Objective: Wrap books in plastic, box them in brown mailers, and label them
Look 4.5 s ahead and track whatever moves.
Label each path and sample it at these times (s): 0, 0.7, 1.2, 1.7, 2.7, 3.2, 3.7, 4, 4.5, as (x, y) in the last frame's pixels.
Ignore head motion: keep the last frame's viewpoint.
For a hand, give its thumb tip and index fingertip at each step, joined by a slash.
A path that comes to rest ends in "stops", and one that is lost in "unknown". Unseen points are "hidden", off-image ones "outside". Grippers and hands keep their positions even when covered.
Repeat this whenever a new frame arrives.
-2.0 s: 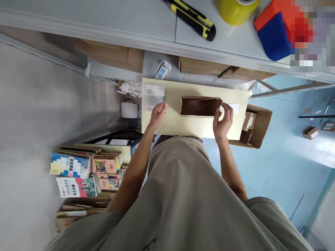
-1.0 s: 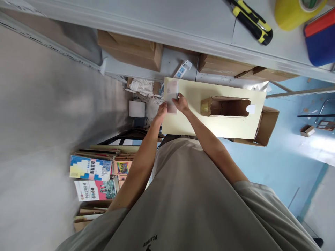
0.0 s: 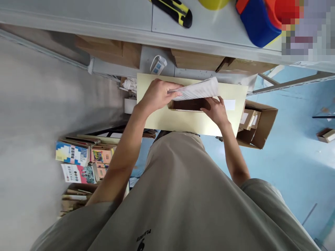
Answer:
plastic-wrapped book: (195, 90) (194, 106) (191, 108) (186, 105) stops
left hand: (179, 93)/(176, 89) (185, 104)/(185, 103) (185, 110)/(186, 107) (177, 114)/(171, 100) (174, 104)/(175, 98) (171, 101)/(174, 100) (170, 103)/(172, 101) (173, 102)/(174, 102) (172, 104)/(173, 105)
right hand: (200, 107)/(200, 98) (199, 110)/(203, 93) (201, 111)/(203, 96) (208, 108)/(208, 99) (204, 104)/(205, 100) (204, 103)/(205, 103) (201, 111)/(202, 114) (201, 113)/(203, 117) (203, 109)/(205, 112)

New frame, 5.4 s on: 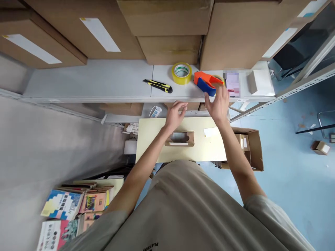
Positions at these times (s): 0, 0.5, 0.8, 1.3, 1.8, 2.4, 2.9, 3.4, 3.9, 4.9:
orange and blue tape dispenser: (208, 83) (202, 93) (185, 130) (174, 147) (170, 153) (169, 141) (168, 137) (171, 136) (173, 140) (193, 140)
left hand: (184, 108)/(187, 105) (192, 113)/(193, 111) (180, 141)/(179, 141) (160, 143)/(165, 141) (157, 146)/(160, 148) (158, 134)/(159, 139) (166, 136)/(166, 140) (168, 134)/(170, 140) (175, 148)/(173, 132) (178, 145)/(176, 140)
right hand: (206, 94)/(209, 86) (196, 102)/(200, 98) (178, 138)/(181, 135) (168, 153)/(176, 149) (162, 160)/(172, 154) (155, 144)/(175, 148) (156, 140)/(171, 141) (158, 140)/(174, 139) (161, 143)/(175, 141) (185, 145)/(195, 140)

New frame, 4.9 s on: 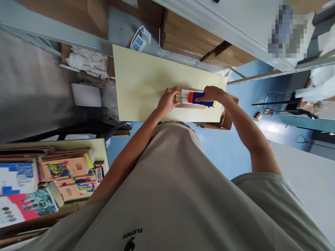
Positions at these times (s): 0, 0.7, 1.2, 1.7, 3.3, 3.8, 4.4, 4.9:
orange and blue tape dispenser: (202, 99) (216, 100) (221, 102) hidden (268, 11) stops
left hand: (181, 102)/(180, 95) (174, 94)/(171, 94) (175, 93)/(171, 94) (175, 93)/(171, 94) (187, 97)/(178, 97) (180, 96)/(177, 97) (167, 102)/(165, 96) (190, 99)/(190, 94)
right hand: (194, 103)/(205, 99) (211, 103)/(216, 105) (215, 106)/(221, 105) unknown

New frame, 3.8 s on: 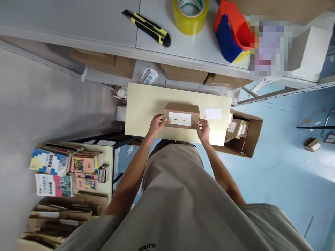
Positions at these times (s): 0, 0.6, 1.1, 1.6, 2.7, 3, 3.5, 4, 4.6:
left hand: (168, 118)/(167, 119) (160, 123)/(161, 117) (178, 121)/(179, 116) (204, 123)/(204, 118) (205, 116)/(203, 115) (203, 116)/(202, 116) (203, 117)/(202, 117) (204, 115)/(204, 116) (206, 116)/(206, 117)
right hand: (196, 122)/(196, 118) (193, 129)/(195, 127) (211, 131)/(212, 130) (217, 116)/(219, 117) (216, 116)/(216, 118) (217, 116)/(215, 116) stops

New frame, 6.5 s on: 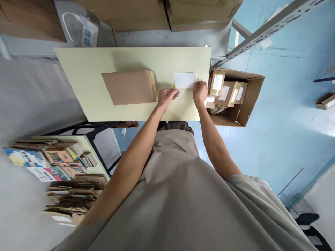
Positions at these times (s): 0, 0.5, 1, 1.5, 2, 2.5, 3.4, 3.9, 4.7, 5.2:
white shipping label: (185, 80) (185, 80) (185, 80) (185, 80) (185, 80) (185, 80) (178, 80) (173, 82) (166, 83) (167, 83)
left hand: (179, 89)/(178, 92) (179, 90)/(178, 93) (178, 91)/(178, 93) (178, 91)/(178, 94) (177, 91)/(178, 93) (178, 90)/(178, 93) (173, 76)/(175, 81) (175, 76)/(172, 83) (165, 74)/(161, 80) (162, 76)/(160, 82)
right hand: (196, 77)/(194, 83) (195, 78)/(194, 84) (196, 79)/(194, 84) (195, 80)/(195, 84) (196, 80)/(194, 84) (196, 78)/(194, 84) (184, 81)/(181, 81) (169, 85)/(173, 82) (173, 74)/(173, 83) (173, 74)/(174, 82)

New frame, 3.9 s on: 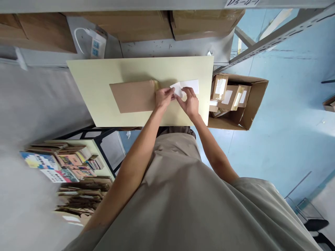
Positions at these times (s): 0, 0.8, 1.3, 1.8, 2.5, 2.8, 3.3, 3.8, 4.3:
white shipping label: (176, 89) (170, 91) (171, 90) (172, 94) (172, 88) (172, 88) (159, 91) (129, 109) (57, 120)
left hand: (178, 85)/(175, 91) (169, 83)/(165, 89) (166, 85)/(164, 90) (164, 95)/(165, 99) (169, 83)/(165, 87) (166, 86)/(165, 92) (148, 91)/(146, 101) (109, 115)/(117, 119) (41, 134)/(63, 126)
right hand: (173, 93)/(177, 90) (177, 82)/(177, 90) (176, 81)/(177, 88) (176, 83)/(177, 91) (181, 90)/(180, 90) (179, 89)/(180, 90) (180, 90)/(179, 90) (119, 116)/(115, 99) (32, 150)/(36, 136)

